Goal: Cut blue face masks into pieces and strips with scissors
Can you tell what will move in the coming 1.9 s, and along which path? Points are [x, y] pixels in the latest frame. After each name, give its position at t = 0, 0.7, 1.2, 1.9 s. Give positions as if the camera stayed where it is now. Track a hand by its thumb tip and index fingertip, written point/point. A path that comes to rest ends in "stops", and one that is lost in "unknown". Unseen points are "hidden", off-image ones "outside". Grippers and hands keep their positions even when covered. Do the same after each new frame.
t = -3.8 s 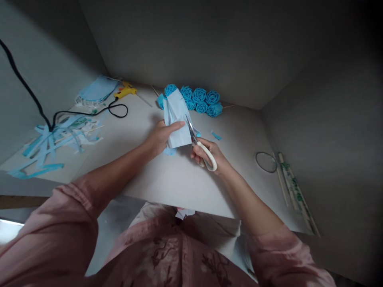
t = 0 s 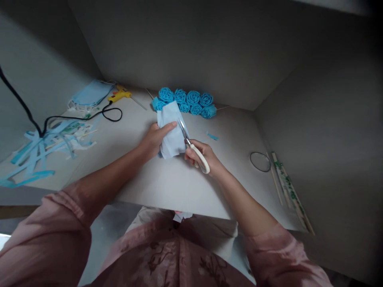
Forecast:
left hand: [178, 123]/[176, 125] [183, 131]/[181, 132] [182, 129]/[180, 132] [179, 125]/[179, 128]

